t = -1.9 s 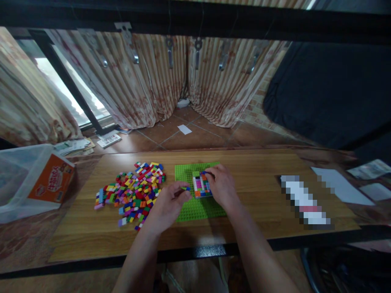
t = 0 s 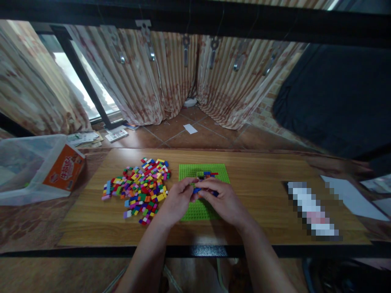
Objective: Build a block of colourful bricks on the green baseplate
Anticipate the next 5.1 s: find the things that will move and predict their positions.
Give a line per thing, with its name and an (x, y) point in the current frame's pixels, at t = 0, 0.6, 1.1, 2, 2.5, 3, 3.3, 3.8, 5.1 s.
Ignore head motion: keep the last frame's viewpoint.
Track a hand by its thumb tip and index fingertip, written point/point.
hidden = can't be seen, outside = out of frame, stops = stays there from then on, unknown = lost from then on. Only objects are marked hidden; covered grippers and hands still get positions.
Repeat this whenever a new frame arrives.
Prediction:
dark blue brick: (197, 190) (207, 175) (206, 174) (206, 175) (210, 174) stops
left hand: (196, 186)/(202, 184) (198, 188)/(200, 185) (197, 189)/(199, 186) (199, 193)/(201, 189) (200, 194)/(201, 189) (204, 198)/(205, 189) (175, 184)/(177, 179) (108, 186)/(103, 180) (119, 180)/(120, 180)
right hand: (200, 191)/(192, 188) (211, 176)/(209, 176) (207, 175)/(208, 171) (207, 171)/(205, 173) (215, 166)/(208, 170) (212, 178)/(211, 174) (211, 184)/(212, 178) (209, 184)/(209, 180) (210, 182)/(209, 181)

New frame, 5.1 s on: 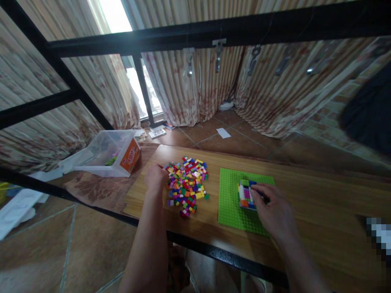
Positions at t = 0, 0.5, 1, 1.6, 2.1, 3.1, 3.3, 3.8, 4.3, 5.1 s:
long light blue brick: hidden hidden hidden hidden (241, 192) (267, 186) (264, 186) (262, 187) stops
left hand: (164, 171)/(164, 171) (166, 164)/(168, 165) (169, 176)/(175, 171) (168, 173)/(171, 171) (232, 190)/(235, 193) (241, 196)/(240, 188) (242, 197)/(241, 191) (242, 198)/(241, 192) stops
right hand: (253, 190)/(250, 189) (258, 189)/(253, 186) (259, 189)/(254, 187) (262, 188)/(256, 187) (260, 190)/(252, 186) (273, 190)/(270, 194) (268, 190)/(265, 195) (267, 189)/(261, 192) (263, 189)/(260, 193) (260, 190)/(258, 187)

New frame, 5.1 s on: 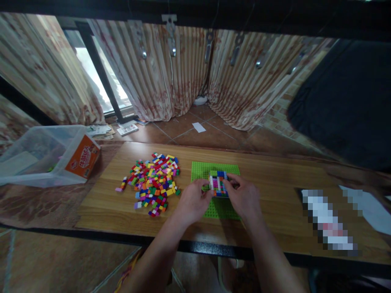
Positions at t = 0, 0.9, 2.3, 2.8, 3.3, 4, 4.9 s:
left hand: (211, 191)/(211, 185) (212, 193)/(213, 188) (178, 173)/(183, 171) (167, 174)/(171, 169) (174, 172)/(176, 172) (223, 188)/(224, 188) (218, 188)/(226, 181)
right hand: (225, 180)/(225, 176) (225, 181)/(223, 177) (245, 179)/(241, 179) (240, 179)/(236, 180) (238, 179)/(234, 179) (226, 184)/(220, 181) (226, 178)/(225, 184)

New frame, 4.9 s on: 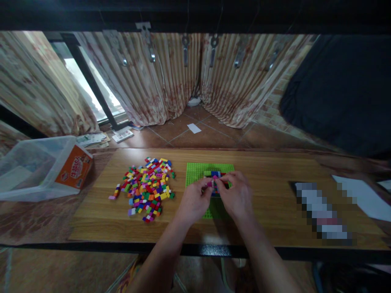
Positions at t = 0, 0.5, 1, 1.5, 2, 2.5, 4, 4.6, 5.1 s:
small magenta brick: hidden hidden hidden hidden hidden hidden (166, 179) (195, 186) (194, 185)
left hand: (211, 188)/(219, 181) (212, 187)/(220, 181) (212, 187)/(218, 180) (213, 187)/(219, 183) (210, 189)/(217, 187) (150, 181)/(155, 177) (168, 177)/(171, 182) (196, 188)/(199, 195) (196, 186)/(199, 192)
right hand: (218, 177)/(218, 183) (221, 179)/(221, 184) (222, 175)/(222, 181) (219, 176)/(221, 180) (218, 177)/(222, 182) (222, 178)/(224, 183) (216, 177)/(214, 177) (199, 186)/(192, 184) (202, 183)/(196, 182)

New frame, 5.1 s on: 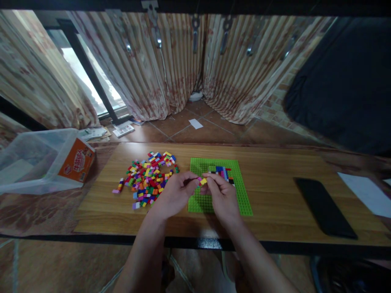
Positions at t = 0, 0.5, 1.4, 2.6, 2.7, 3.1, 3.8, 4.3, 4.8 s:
small magenta brick: (200, 180) (200, 181) (170, 168) (219, 173) (220, 174) (221, 174) (219, 174) hidden hidden
yellow brick: (203, 181) (205, 178) (180, 181) (182, 189) stops
left hand: (202, 181)/(204, 187) (205, 183)/(202, 187) (173, 170)/(166, 172) (217, 176)/(220, 178) (218, 176)/(221, 178) (217, 180)/(220, 172) (210, 175)/(211, 169) (187, 168)/(187, 164) unknown
right hand: (208, 177)/(202, 177) (201, 180)/(200, 184) (181, 188)/(178, 184) (239, 174)/(234, 172) (240, 174)/(235, 172) (237, 175)/(230, 172) (222, 167)/(225, 162) stops

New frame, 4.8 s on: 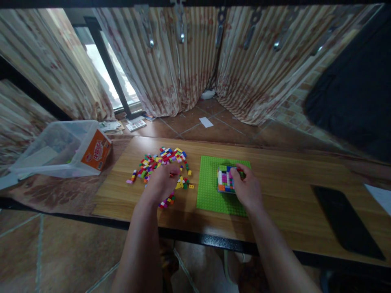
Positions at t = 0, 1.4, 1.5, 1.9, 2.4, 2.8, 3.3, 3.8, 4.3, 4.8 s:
small yellow brick: hidden (210, 178) (212, 179) (220, 176) (238, 171) (226, 171) (226, 171) (225, 171) (226, 171) hidden
small yellow brick: hidden (210, 181) (212, 182) (217, 178) (212, 177) (210, 177) (209, 178) (210, 178) (215, 177) (228, 172)
right hand: (233, 168)/(235, 165) (211, 177)/(208, 177) (213, 177)/(210, 179) (223, 175)/(218, 177) (241, 170)/(236, 171) (229, 171)/(225, 173) (232, 170)/(229, 168) (230, 167)/(232, 164) (231, 166)/(231, 164) (246, 164)/(241, 165)

